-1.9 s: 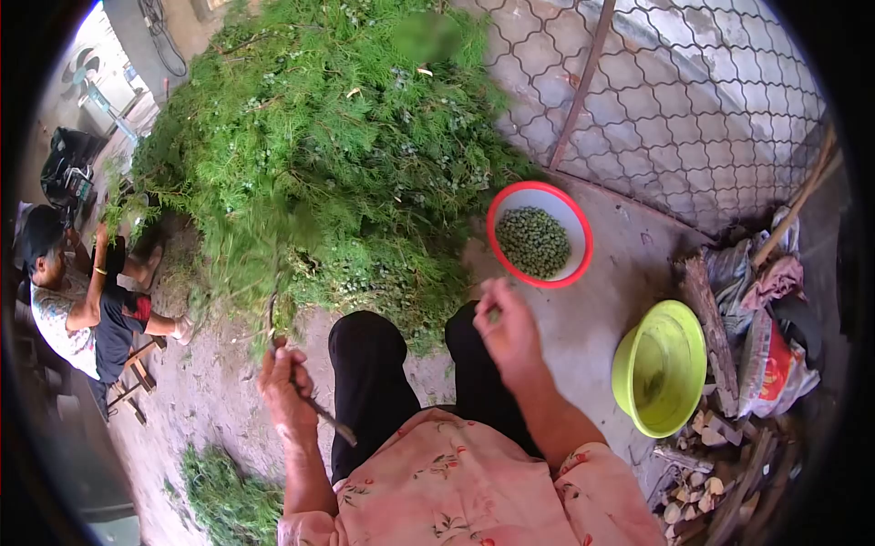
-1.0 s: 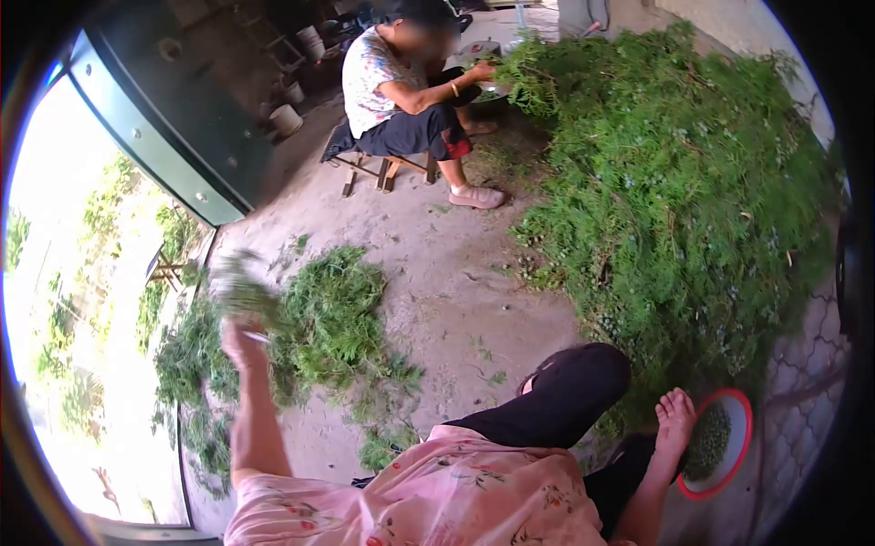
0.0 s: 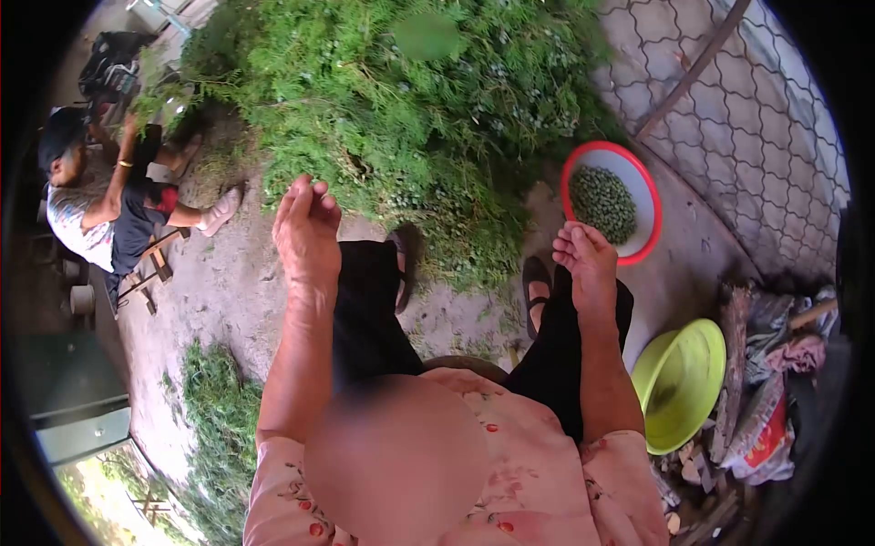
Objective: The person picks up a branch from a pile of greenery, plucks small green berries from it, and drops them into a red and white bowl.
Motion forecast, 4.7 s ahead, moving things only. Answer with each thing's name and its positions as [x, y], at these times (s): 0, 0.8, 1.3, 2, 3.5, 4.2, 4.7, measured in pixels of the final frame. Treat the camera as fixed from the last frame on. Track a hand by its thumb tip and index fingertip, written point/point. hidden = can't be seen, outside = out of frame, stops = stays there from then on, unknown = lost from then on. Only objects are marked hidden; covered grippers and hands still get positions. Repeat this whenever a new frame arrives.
green cypress sprig: hidden hidden hidden [508, 181] [512, 129] [513, 127] [504, 129]
left hand: [301, 186]/[304, 178] [420, 114]/[428, 113] [419, 120]/[425, 121] [412, 113]/[420, 117] [501, 122]/[500, 118] [517, 131]/[510, 130] [520, 136]/[516, 133]
right hand: [578, 229]/[568, 225] [522, 251]/[535, 254] [504, 239]/[514, 238] [496, 190]/[508, 182] [507, 219]/[507, 228] [531, 131]/[532, 116] [526, 135]/[526, 135]

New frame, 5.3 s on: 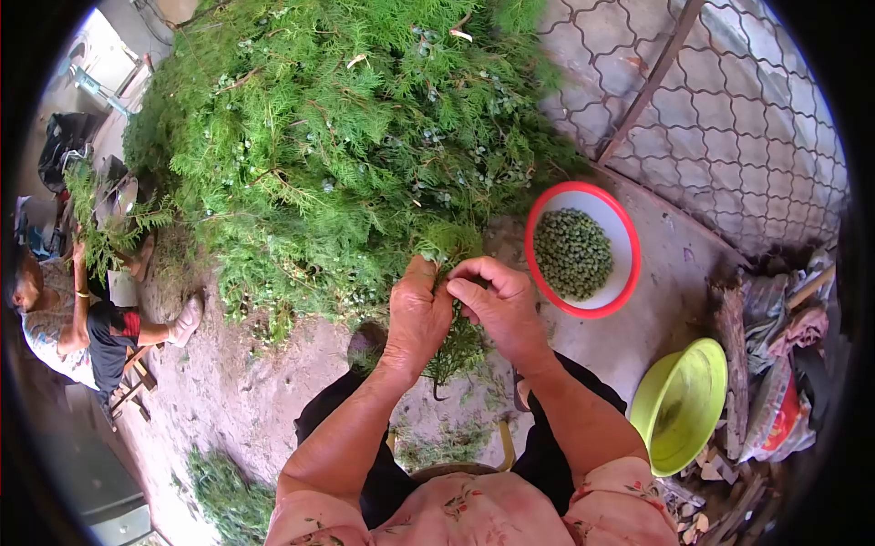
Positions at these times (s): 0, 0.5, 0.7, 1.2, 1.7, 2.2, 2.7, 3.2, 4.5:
green cypress sprig: [448, 293] [453, 303] [455, 313] [451, 328] [462, 321] [450, 317] [456, 313] [455, 291] [464, 300]
left hand: [449, 272]/[444, 266] [451, 279]/[453, 282] [462, 289]/[459, 300] [470, 304]/[471, 301] [459, 286]/[467, 294] [439, 260]/[447, 269] [434, 264]/[433, 266] [424, 295]/[421, 309] [458, 291]/[447, 302]
right hand: [456, 283]/[454, 279] [483, 262]/[475, 258] [489, 257]/[480, 251] [471, 280]/[457, 274] [496, 282]/[474, 263] [487, 274]/[482, 260] [524, 242]/[512, 240] [463, 281]/[459, 295] [469, 277]/[471, 255]

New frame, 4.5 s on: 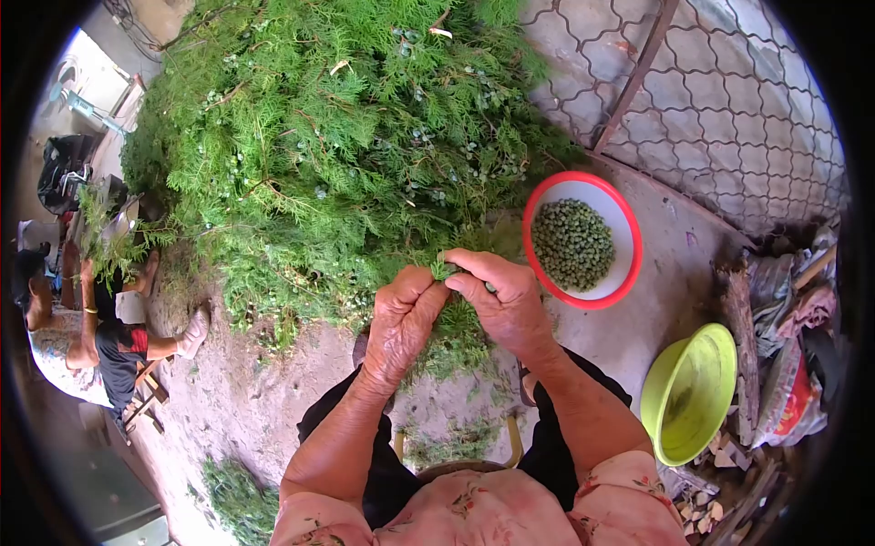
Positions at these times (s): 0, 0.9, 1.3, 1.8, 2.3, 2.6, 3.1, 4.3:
green cypress sprig: [451, 300] [439, 271] [460, 246] [467, 243] [447, 276] [418, 276] [234, 429] hidden
left hand: [445, 291]/[435, 302] [402, 269]/[409, 272] [380, 246]/[392, 238] [461, 287]/[446, 254] [420, 270]/[415, 260] [369, 265]/[369, 264] [212, 455]/[216, 456] [287, 276]/[294, 268]
right hand: [454, 276]/[454, 254] [475, 260]/[473, 275] [495, 240]/[491, 257] [504, 237]/[498, 262] [635, 221]/[614, 216] [633, 237]/[650, 232] [609, 217]/[600, 211] [486, 292]/[482, 294]

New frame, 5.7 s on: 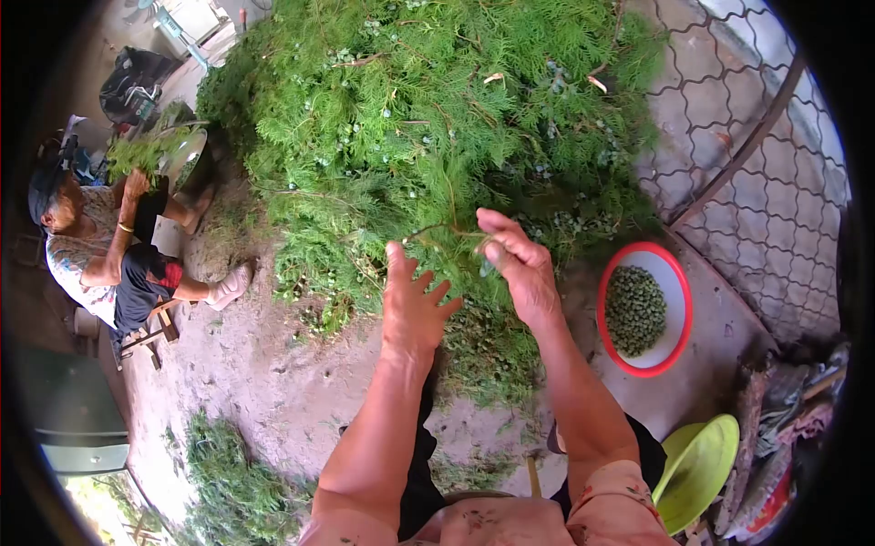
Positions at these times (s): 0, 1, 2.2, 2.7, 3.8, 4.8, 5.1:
cypress branch with berries: [458, 239] [560, 314] [498, 297] [499, 302] [498, 295] stops
left hand: [388, 250]/[422, 260] [558, 281]/[565, 258] [478, 248]/[504, 237] [454, 243]/[475, 230] [445, 242]/[472, 245] [440, 244]/[459, 252] [446, 247]/[468, 255]
right hand: [490, 247]/[480, 243] [586, 313]/[594, 301] [629, 315]/[616, 320] [556, 337]/[547, 333] [534, 343]/[526, 334] [541, 360]/[527, 373] [542, 340]/[524, 345]

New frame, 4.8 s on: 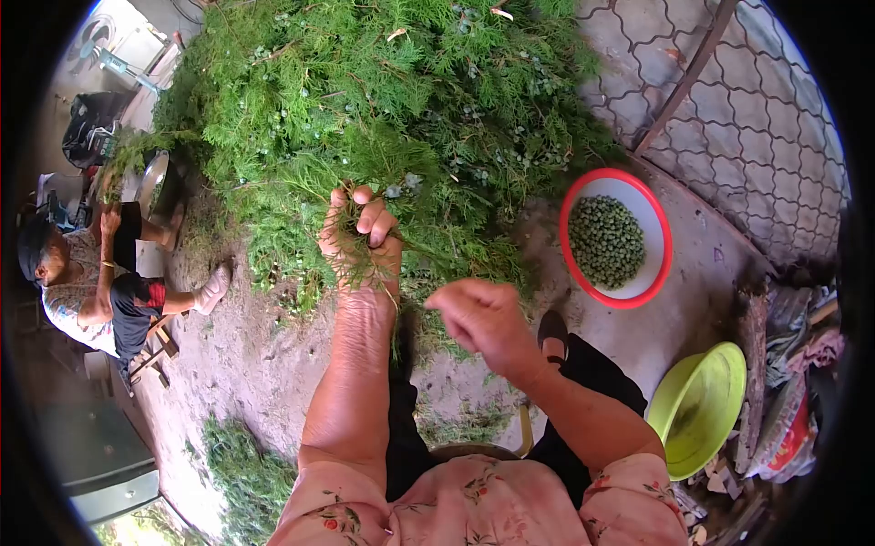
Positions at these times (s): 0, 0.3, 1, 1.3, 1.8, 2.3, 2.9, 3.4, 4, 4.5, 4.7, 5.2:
cypress branch with berries: [399, 225] [406, 230] [404, 231] [403, 231] [404, 232] [407, 234] [421, 221] [456, 228] [445, 216] [463, 228] [464, 229] [438, 218]
handful of green berries: hidden hidden hidden hidden hidden hidden [476, 328] [492, 299] [510, 266] [515, 282] [516, 288] [515, 273]
left hand: [332, 194]/[349, 197] [345, 196]/[364, 199] [349, 194]/[369, 201] [352, 195]/[364, 196] [354, 196]/[365, 200] [351, 196]/[367, 201] [364, 193]/[380, 187] [426, 206]/[446, 199] [391, 195]/[407, 217] [406, 202]/[429, 202] [400, 202]/[424, 207] [374, 197]/[388, 221]
right hand: [448, 289]/[439, 305] [458, 270]/[443, 279] [439, 281]/[438, 279] [435, 277]/[440, 284] [441, 297]/[439, 316] [447, 293]/[430, 303] [482, 310]/[462, 332] [482, 245]/[490, 231] [516, 240]/[506, 256] [493, 240]/[497, 243] [505, 244]/[495, 260] [500, 235]/[493, 231]

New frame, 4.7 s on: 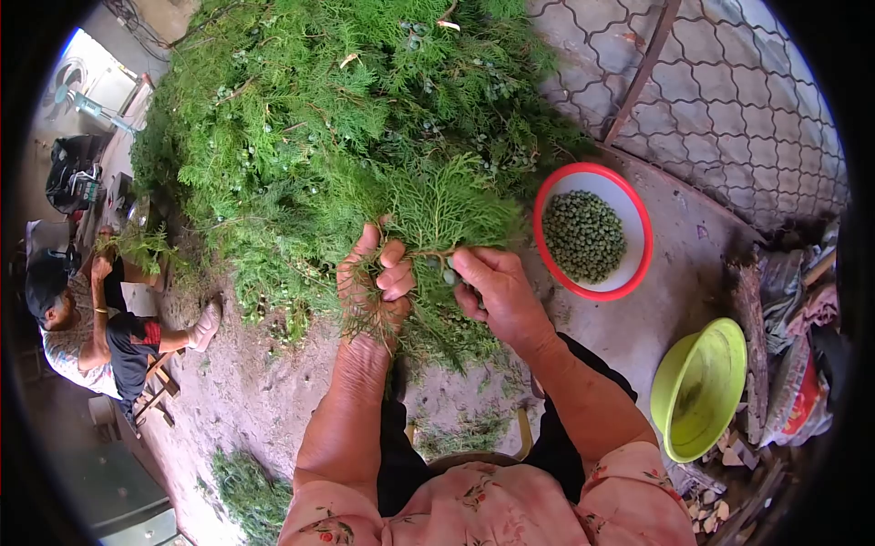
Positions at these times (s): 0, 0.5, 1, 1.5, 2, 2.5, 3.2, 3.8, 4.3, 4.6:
cypress branch with berries: [421, 248] [396, 240] [399, 235] [424, 248] [420, 251] [417, 247] [413, 233] [420, 234] [412, 242] [406, 235]
handful of green berries: [479, 300] [476, 286] [488, 275] [490, 276] [493, 278] [497, 280] [548, 247] [558, 236] [566, 228] [546, 249]
left hand: [359, 229]/[381, 232] [334, 228]/[348, 250] [335, 228]/[351, 259] [357, 231]/[373, 256] [358, 235]/[381, 224] [395, 230]/[406, 238] [365, 236]/[374, 234] [382, 241]/[397, 239] [375, 251]/[399, 242] [380, 256]/[399, 245]
right hand: [461, 259]/[455, 275] [455, 251]/[450, 247] [481, 243]/[477, 247] [447, 255]/[441, 252] [482, 249]/[483, 244] [469, 244]/[462, 238] [539, 195]/[534, 187] [493, 229]/[497, 205] [571, 181]/[562, 169] [530, 203]/[514, 203]

